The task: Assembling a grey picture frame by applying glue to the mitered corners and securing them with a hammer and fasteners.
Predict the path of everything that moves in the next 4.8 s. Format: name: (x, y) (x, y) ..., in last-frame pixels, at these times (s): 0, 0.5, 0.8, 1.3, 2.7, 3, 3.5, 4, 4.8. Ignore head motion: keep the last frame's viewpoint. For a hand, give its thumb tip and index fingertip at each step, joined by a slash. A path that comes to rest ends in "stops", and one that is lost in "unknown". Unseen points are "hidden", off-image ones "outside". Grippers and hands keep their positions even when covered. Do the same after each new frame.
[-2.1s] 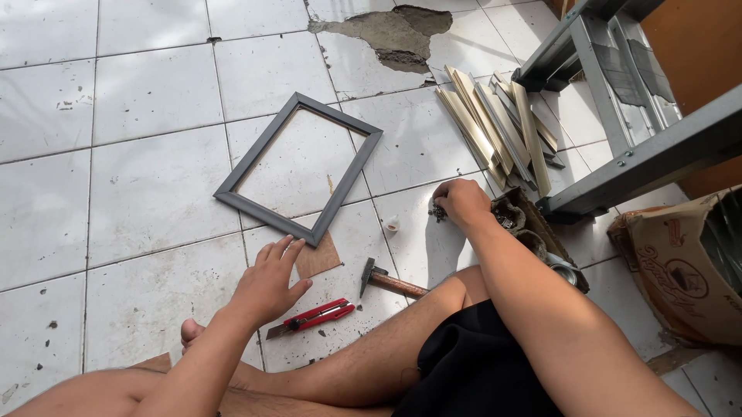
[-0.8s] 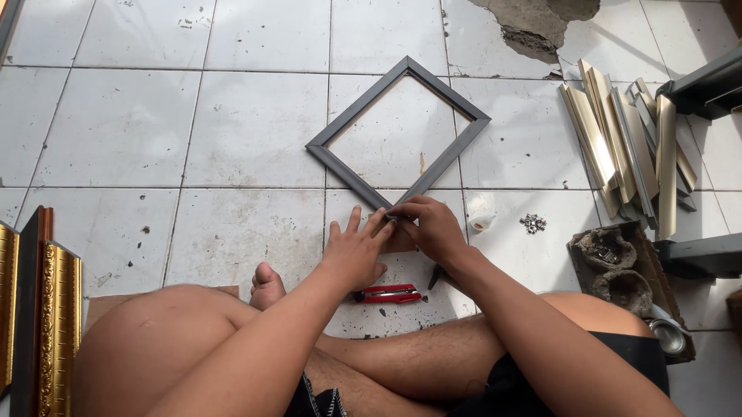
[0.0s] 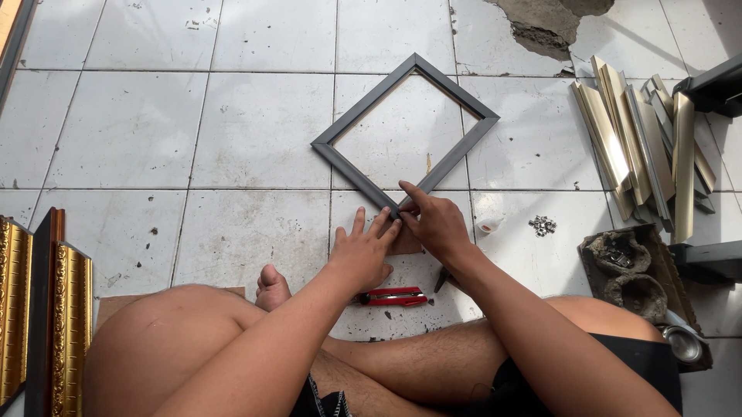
hammer with wooden handle: (449, 279) (449, 279) (449, 279) (449, 279) (482, 284) (482, 272) (445, 228) (437, 233) (437, 230)
right hand: (408, 215)/(402, 185) (403, 215)/(399, 204) (405, 207)/(403, 201) (408, 212)/(407, 208) (464, 287)/(475, 272) (461, 276)/(471, 267) (435, 223)/(427, 199) (427, 227)/(413, 200) (424, 222)/(414, 194)

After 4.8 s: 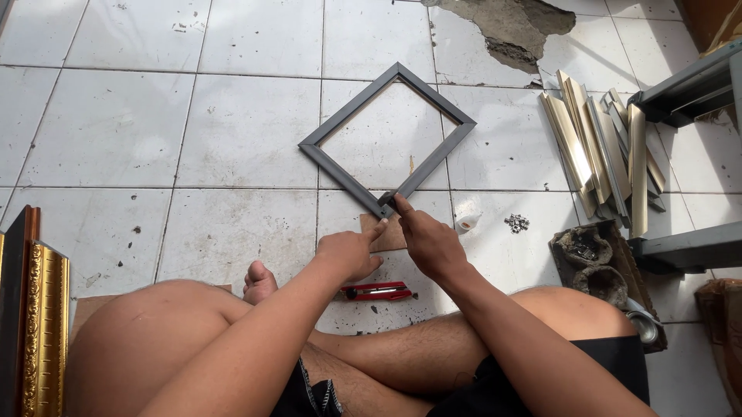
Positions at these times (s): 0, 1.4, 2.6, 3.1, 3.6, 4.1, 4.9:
grey picture frame: (387, 138) (387, 138) (387, 138) (388, 139) (378, 146) (396, 155) (324, 150)
hammer with wooden handle: (417, 231) (415, 237) (419, 233) (447, 256) (431, 277) stops
left hand: (378, 259)/(378, 227) (376, 257)/(377, 227) (375, 259)/(378, 227) (379, 242)/(380, 216) (371, 234)/(370, 195) (335, 215)/(351, 199) (346, 212)/(363, 204)
right hand: (406, 220)/(397, 193) (406, 223)/(393, 201) (408, 222)/(398, 203) (420, 256)/(426, 263) (414, 261)/(415, 250) (439, 191)/(428, 207) (378, 254)/(376, 240)

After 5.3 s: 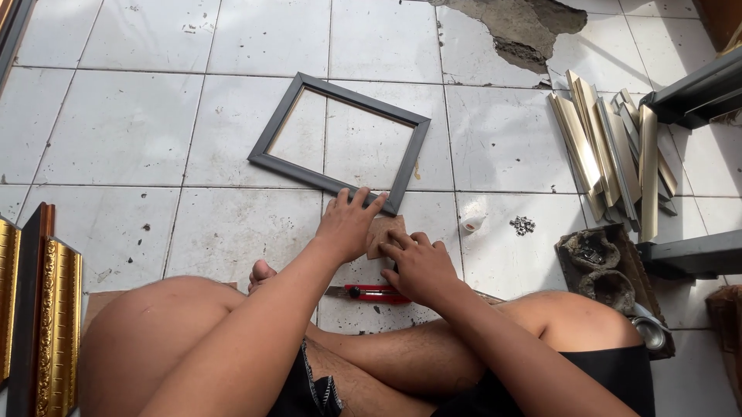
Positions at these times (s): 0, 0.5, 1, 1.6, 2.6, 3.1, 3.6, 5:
grey picture frame: (342, 142) (348, 147) (372, 139) (358, 139) stops
small metal fastener: hidden hidden hidden hidden hidden hidden (528, 225) (389, 215)
left hand: (371, 232)/(381, 195) (369, 244)/(379, 210) (374, 252)/(384, 215) (377, 256)/(383, 214) (346, 266)/(360, 233) (360, 253)/(373, 225) (373, 247)/(379, 212) (364, 258)/(372, 216)
right hand: (386, 272)/(385, 251) (383, 280)/(385, 248) (382, 280)/(385, 245) (384, 280)/(387, 242) (552, 236)/(546, 231) (529, 241)/(526, 236) (539, 229)/(542, 228) (393, 223)/(390, 208)

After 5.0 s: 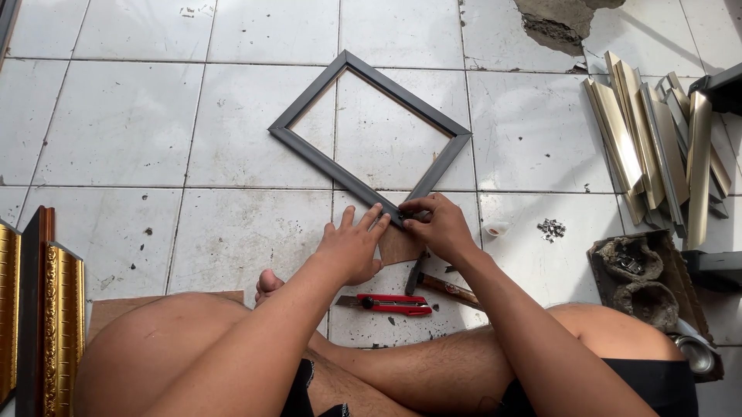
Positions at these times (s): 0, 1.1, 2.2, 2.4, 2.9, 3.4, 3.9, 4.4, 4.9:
hammer with wooden handle: (445, 287) (445, 287) (445, 287) (445, 287) (445, 287) (445, 287) (466, 269) (447, 243) (446, 237)
small metal fastener: (401, 217) (412, 202) (403, 215) (403, 215) (401, 216) (402, 219) (402, 219) hidden hidden
left hand: (376, 262)/(383, 217) (377, 262)/(384, 217) (376, 262)/(384, 215) (376, 262)/(384, 215) (375, 262)/(384, 215) (375, 260)/(385, 214) (381, 259)/(390, 216) (385, 255)/(388, 216) (392, 259)/(389, 217)
right hand: (406, 225)/(402, 209) (413, 204)/(416, 200) (408, 217)/(403, 210) (408, 218)/(403, 211) (406, 219)/(403, 212) (420, 212)/(418, 202) (436, 274)/(442, 260) (432, 233)/(421, 205) (433, 228)/(425, 194)

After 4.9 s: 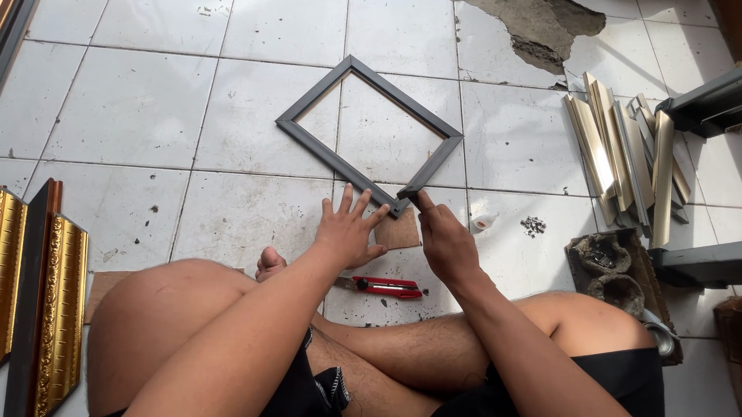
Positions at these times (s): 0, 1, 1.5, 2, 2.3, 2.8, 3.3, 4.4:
hammer with wooden handle: (436, 227) (442, 230) (436, 236) (435, 241) (434, 240) (435, 241) (434, 240) (440, 254)
right hand: (425, 216)/(419, 184) (426, 215)/(426, 183) (421, 224)/(412, 195) (421, 227)/(413, 200) (419, 227)/(411, 199) (420, 227)/(413, 201) (422, 229)/(415, 204) (414, 243)/(423, 244)

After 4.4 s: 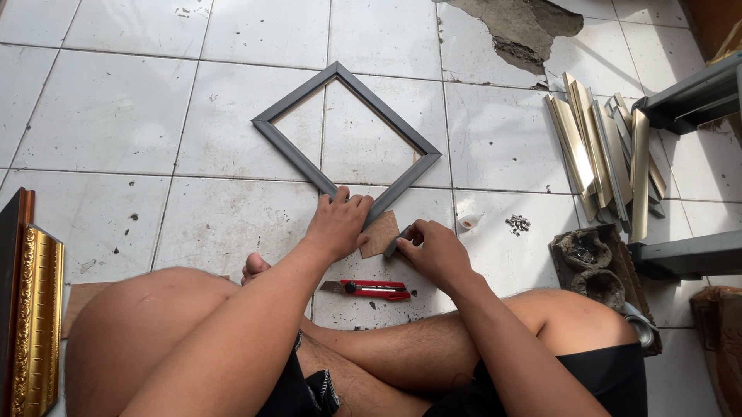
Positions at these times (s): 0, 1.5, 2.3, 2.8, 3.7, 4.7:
grey picture frame: (347, 142) (360, 141) (366, 137) stops
small metal fastener: hidden hidden hidden hidden (509, 216) (383, 206)
left hand: (365, 235)/(365, 202) (360, 220)/(366, 204) (358, 240)/(374, 206) (362, 242)/(374, 217) (361, 241)/(371, 211) (362, 246)/(363, 207)
right hand: (401, 244)/(410, 244) (379, 261)/(382, 241) (393, 230)/(399, 212) (545, 211)/(544, 208) (519, 220)/(522, 219) (386, 208)/(383, 200)

